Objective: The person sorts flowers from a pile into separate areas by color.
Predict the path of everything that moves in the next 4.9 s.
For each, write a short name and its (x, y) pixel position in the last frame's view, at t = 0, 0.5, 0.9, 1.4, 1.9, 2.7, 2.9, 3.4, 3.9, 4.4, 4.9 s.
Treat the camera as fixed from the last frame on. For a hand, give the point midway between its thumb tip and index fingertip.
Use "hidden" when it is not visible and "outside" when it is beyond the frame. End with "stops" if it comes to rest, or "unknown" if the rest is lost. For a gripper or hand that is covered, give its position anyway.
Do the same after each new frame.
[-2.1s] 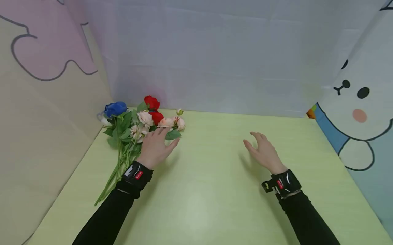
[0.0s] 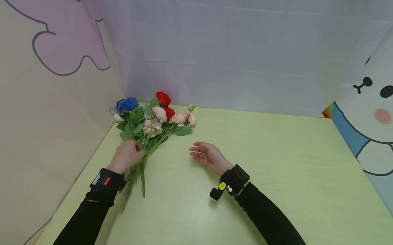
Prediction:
pale pink flower stem: (142, 144) (142, 146) (142, 145) (148, 133) (169, 128) (193, 132) (196, 133) (209, 135) (238, 139) (267, 144) (304, 149)
left hand: (141, 153) (141, 154) (141, 156) (151, 144) (173, 134) (195, 136) (198, 138) (201, 138) (197, 143) (207, 143) (207, 145)
right hand: (195, 145) (196, 146) (195, 147) (195, 147) (198, 150) (189, 154) (194, 152) (208, 151) (236, 153) (266, 159) (301, 160)

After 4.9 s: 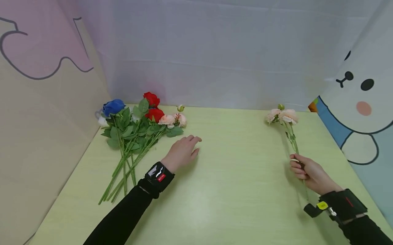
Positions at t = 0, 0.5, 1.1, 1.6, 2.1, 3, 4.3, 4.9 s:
pale pink flower stem: (294, 145) (308, 150) (303, 151) stops
left hand: (199, 146) (199, 147) (198, 148) (197, 148) (196, 148) (177, 146) (119, 147) (123, 157)
right hand: (291, 155) (302, 159) (308, 162) (308, 162) (308, 160) (268, 146) (189, 142) (174, 149)

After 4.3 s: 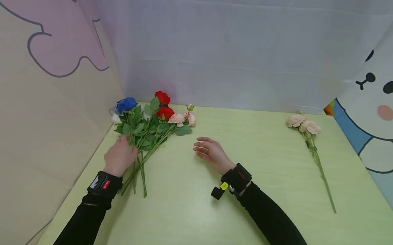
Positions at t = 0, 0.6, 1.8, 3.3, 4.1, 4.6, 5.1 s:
two-tone blue rose: (131, 136) (132, 136) (134, 134) (177, 116) (208, 126) (217, 135) (219, 136)
left hand: (130, 143) (134, 153) (139, 139) (181, 136) (209, 150) (218, 158) (220, 158)
right hand: (198, 141) (182, 147) (185, 149) (208, 141) (215, 129) stops

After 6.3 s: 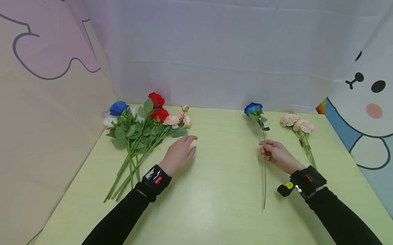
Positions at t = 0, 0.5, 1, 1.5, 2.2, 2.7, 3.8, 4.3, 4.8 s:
two-tone blue rose: (265, 147) (275, 147) (277, 147) (276, 147) (278, 152) stops
left hand: (196, 143) (197, 145) (196, 146) (196, 146) (196, 147) (195, 146) (169, 144) (153, 143) (139, 143)
right hand: (259, 144) (271, 146) (276, 144) (275, 144) (277, 149) (279, 143) (231, 140) (205, 139) (189, 142)

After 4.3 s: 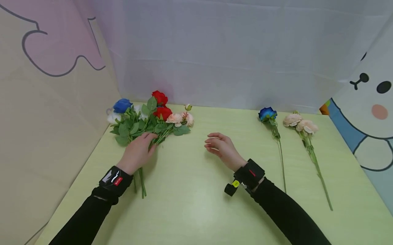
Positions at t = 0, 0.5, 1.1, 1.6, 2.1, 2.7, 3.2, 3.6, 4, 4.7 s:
solid blue leafy rose: (130, 136) (130, 136) (130, 136) (130, 136) (130, 136) (135, 136) (138, 136) (136, 127) (151, 120) (197, 119)
left hand: (156, 141) (142, 141) (131, 144) (133, 157) (129, 156) (141, 146) (150, 151) (151, 148) (163, 147) (200, 152)
right hand: (208, 138) (192, 140) (181, 145) (180, 148) (180, 149) (183, 149) (184, 150) (187, 149) (197, 146) (216, 137)

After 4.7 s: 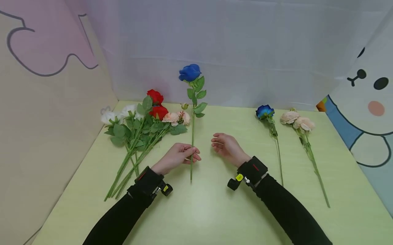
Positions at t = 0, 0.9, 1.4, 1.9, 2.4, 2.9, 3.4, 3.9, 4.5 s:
solid blue leafy rose: (193, 118) (215, 130) (217, 132) (230, 135) (250, 137) (267, 143) (267, 146) stops
left hand: (197, 152) (217, 162) (216, 164) (198, 148) (191, 148) (191, 149) stops
right hand: (214, 137) (210, 134) (212, 135) (225, 137) (245, 140) (261, 144) (266, 147) (279, 143) (282, 142)

